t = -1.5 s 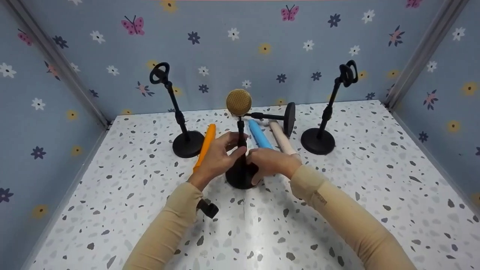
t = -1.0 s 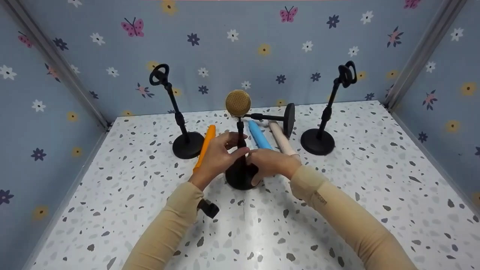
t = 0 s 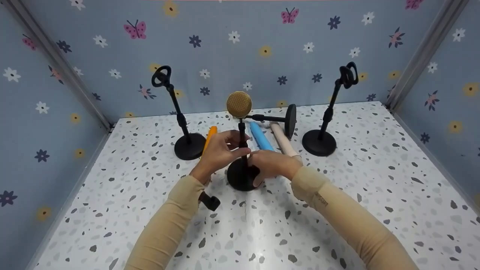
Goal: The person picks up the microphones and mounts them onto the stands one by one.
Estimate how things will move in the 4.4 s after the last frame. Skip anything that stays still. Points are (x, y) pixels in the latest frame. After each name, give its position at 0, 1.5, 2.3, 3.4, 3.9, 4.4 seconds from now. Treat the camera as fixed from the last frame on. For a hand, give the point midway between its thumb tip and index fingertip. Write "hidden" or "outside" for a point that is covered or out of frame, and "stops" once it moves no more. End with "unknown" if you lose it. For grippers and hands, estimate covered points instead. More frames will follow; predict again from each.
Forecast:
black microphone stand with gold microphone: (242, 142) (243, 142) (243, 142) (242, 141) (239, 136) (234, 128)
left hand: (243, 142) (241, 145) (240, 154) (235, 177) (232, 170) (228, 161)
right hand: (248, 176) (247, 175) (246, 175) (247, 175) (244, 169) (238, 159)

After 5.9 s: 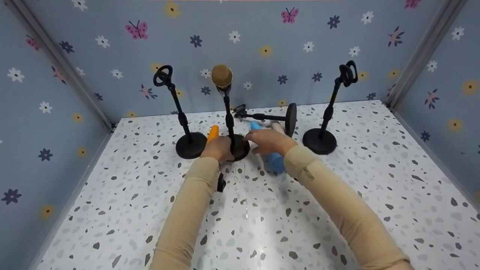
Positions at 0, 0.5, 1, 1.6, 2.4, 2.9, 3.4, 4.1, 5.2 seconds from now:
blue microphone: (271, 156) (271, 156) (267, 149) (267, 149) (266, 151) (262, 147) (272, 133) (287, 122) (319, 139)
left hand: (226, 149) (226, 150) (226, 149) (226, 149) (226, 149) (226, 149) (226, 150) (226, 149) (242, 153)
right hand: (243, 143) (264, 139) (266, 150) (269, 155) (263, 150) (257, 145) (262, 128) (276, 119) (301, 129)

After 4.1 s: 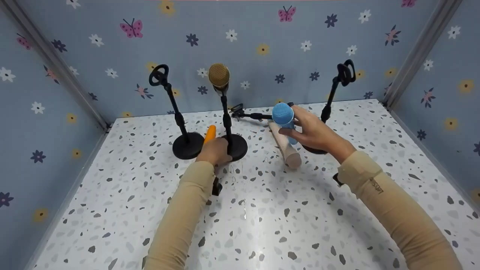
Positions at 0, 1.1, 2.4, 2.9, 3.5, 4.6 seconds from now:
blue microphone: (286, 122) (316, 139) (325, 151) (325, 153) (330, 152) (321, 156)
black microphone stand with clip: (264, 116) (264, 116) (264, 116) (267, 116) (274, 116) (275, 137)
left hand: (224, 150) (239, 153) (252, 113) (251, 111) (262, 106) (271, 120)
right hand: (274, 119) (299, 128) (307, 141) (306, 143) (313, 144) (302, 144)

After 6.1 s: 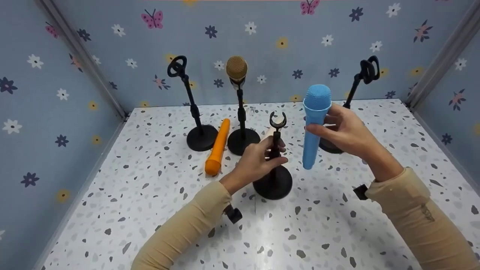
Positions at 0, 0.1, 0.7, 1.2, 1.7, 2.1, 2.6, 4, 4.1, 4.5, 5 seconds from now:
blue microphone: (313, 126) (316, 122) (318, 117) (327, 102) (337, 97) (330, 99) (303, 104) (268, 120) (276, 116) (285, 111) (285, 111)
left hand: (280, 151) (280, 151) (276, 140) (273, 141) (274, 143) stops
right hand: (304, 115) (306, 110) (307, 102) (309, 94) (314, 98) (302, 101) (281, 97) (256, 112) (261, 111) (265, 113) (265, 113)

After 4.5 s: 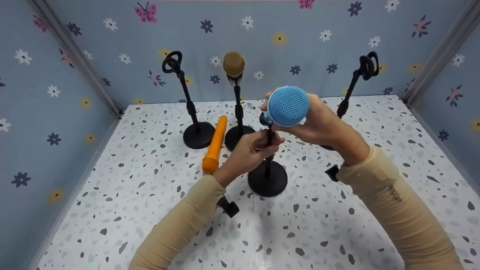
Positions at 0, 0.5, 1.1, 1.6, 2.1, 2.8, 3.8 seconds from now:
blue microphone: (283, 109) (284, 109) (283, 107) (280, 109) (278, 111) (277, 108) (275, 113)

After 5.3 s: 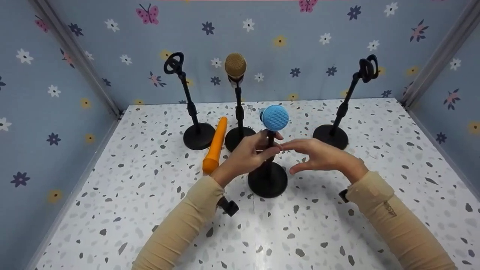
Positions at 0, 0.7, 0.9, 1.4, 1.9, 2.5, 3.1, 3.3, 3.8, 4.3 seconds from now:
right hand: (279, 157) (273, 173) stops

